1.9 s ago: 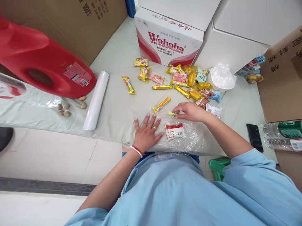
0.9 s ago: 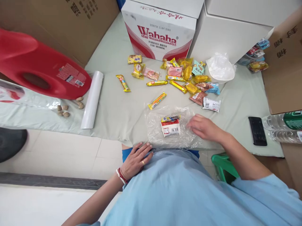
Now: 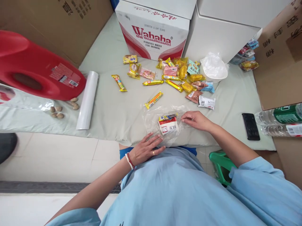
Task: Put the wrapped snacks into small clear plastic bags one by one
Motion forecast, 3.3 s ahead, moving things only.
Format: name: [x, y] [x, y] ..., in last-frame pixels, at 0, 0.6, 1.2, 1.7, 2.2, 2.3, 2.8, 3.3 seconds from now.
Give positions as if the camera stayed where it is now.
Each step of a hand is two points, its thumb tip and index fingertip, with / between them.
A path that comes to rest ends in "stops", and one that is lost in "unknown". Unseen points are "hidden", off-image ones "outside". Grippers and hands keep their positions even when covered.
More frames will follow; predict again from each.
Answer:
red and white snack packet: [168, 126] [168, 126] [169, 124] [163, 125] [162, 126] [161, 127] [169, 125] [168, 125]
clear plastic bag: [165, 124] [165, 120] [169, 119] [166, 122] [168, 123] [168, 124] [172, 120] [172, 122]
left hand: [156, 148]/[164, 148] [145, 121]/[143, 119] [168, 129]/[171, 124] [163, 131]/[168, 129] [153, 124]/[149, 119] [153, 126]/[151, 125] [166, 130]/[171, 126] [167, 133]/[170, 125]
right hand: [182, 120]/[181, 122] [184, 118]/[183, 120] [165, 107]/[165, 105] [169, 128]/[160, 124] [169, 130]/[159, 128] [167, 133]/[159, 131] [174, 132]/[169, 132] [182, 122]/[181, 124]

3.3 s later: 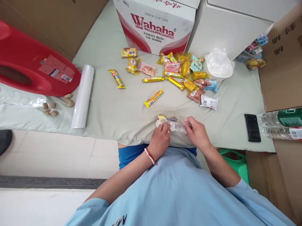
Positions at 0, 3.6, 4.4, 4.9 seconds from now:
clear plastic bag: hidden [219, 60] [169, 116] [168, 115]
right hand: [182, 123]/[181, 124] [218, 62]/[222, 58] [175, 114]/[174, 116] [178, 112]/[179, 114]

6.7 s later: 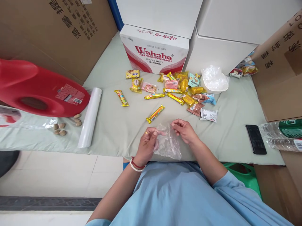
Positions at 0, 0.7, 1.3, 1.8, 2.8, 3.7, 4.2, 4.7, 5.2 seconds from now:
clear plastic bag: [167, 142] [153, 139] [163, 133] [167, 129] [168, 139] [167, 130] stops
white paper cup with teal print: hidden hidden hidden [106, 63] [106, 63] [106, 63] [106, 63] [103, 62] [153, 109]
wad of crumpled plastic bags: hidden hidden hidden [101, 55] [101, 55] [101, 55] [101, 55] [99, 54] [153, 106]
left hand: [157, 131]/[156, 133] [148, 133]/[145, 135] [140, 129]/[138, 131] [142, 127]/[142, 129] [154, 124]/[151, 128] [143, 124]/[142, 126] [155, 130]/[156, 122] [112, 66]/[108, 65] [144, 123]/[149, 125]
right hand: [171, 124]/[172, 125] [175, 125]/[176, 124] [188, 126]/[189, 126] [194, 118]/[195, 119] [196, 134]/[192, 135] [201, 112]/[196, 112] [189, 130]/[187, 120] [207, 124]/[207, 121] [162, 120]/[153, 111]

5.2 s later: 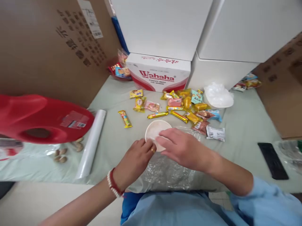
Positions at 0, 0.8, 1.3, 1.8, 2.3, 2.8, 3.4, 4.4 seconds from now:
white paper cup with teal print: [158, 135] [214, 180] [225, 184] [217, 178] [219, 167] [290, 78] hidden hidden
wad of crumpled plastic bags: [158, 134] [218, 91] [216, 93] [219, 93] stops
translucent red plastic bowl: [121, 74] [121, 74] [121, 74] [121, 74] [121, 74] [121, 74] [121, 74] [113, 95]
bunch of assorted wrapped snacks: [121, 68] [121, 68] [121, 68] [121, 68] [121, 68] [121, 68] [121, 68] [114, 89]
left hand: [149, 149]/[154, 150] [166, 160]/[176, 154] [224, 195]/[237, 194] [200, 171]/[203, 170] [187, 166]/[192, 163] [170, 163]/[173, 160] [128, 124]/[129, 124] [117, 100]/[118, 100]
right hand: [168, 149]/[158, 141] [220, 97]/[225, 91] [214, 99]/[221, 94] [222, 208]/[216, 180] [216, 185]/[210, 174] [274, 76]/[279, 85] [227, 151]/[226, 147] [226, 162]/[227, 158]

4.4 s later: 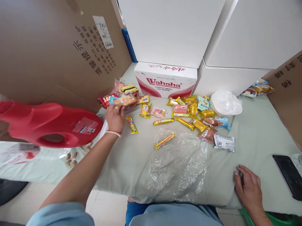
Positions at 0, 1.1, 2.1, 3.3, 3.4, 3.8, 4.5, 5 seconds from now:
translucent red plastic bowl: [121, 103] [198, 108] [273, 117] [261, 95] [263, 97] stops
bunch of assorted wrapped snacks: [122, 96] [196, 109] [182, 112] stops
dark brown snack packet: hidden hidden [186, 137] [186, 137] [186, 137] [186, 137] [187, 141] [193, 139]
left hand: [124, 107]/[125, 107] [206, 139]/[212, 131] [167, 163]/[171, 151] [164, 164]/[168, 153] [162, 165]/[166, 155] [160, 172]/[161, 159] [166, 166]/[167, 155] [164, 172]/[159, 155]
right hand: [235, 175]/[236, 169] [207, 107]/[210, 113] [286, 129]/[292, 128] [261, 94]/[258, 91] unknown

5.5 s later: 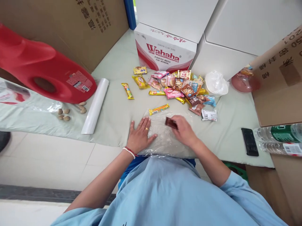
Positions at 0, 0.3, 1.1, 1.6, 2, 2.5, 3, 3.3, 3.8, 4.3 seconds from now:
clear plastic bag: [168, 135] [168, 135] [168, 135] [168, 135] [168, 135] [168, 135] [168, 135] [168, 135] [167, 134] [166, 126]
dark brown snack packet: [171, 123] [165, 128] [169, 131] [169, 131] [163, 138] [166, 132] [165, 132] [168, 133] stops
dark brown snack packet: [194, 100] [194, 100] [194, 101] [170, 129] [166, 130] [166, 129] [165, 130] [168, 131] stops
left hand: [156, 134]/[152, 119] [155, 133]/[152, 119] [152, 134]/[149, 120] [152, 134]/[149, 120] [152, 134]/[148, 121] [154, 137]/[148, 121] [153, 138]/[147, 121] [142, 151]/[151, 138] [142, 146]/[145, 144] [138, 119]/[138, 115]
right hand: [174, 127]/[171, 120] [167, 134]/[164, 126] [195, 104]/[197, 99] [175, 126]/[177, 131] [168, 142]/[162, 133] [167, 136]/[166, 126] [166, 135]/[164, 125] [177, 158]/[175, 139] [188, 146]/[185, 147] [181, 119]/[179, 113]

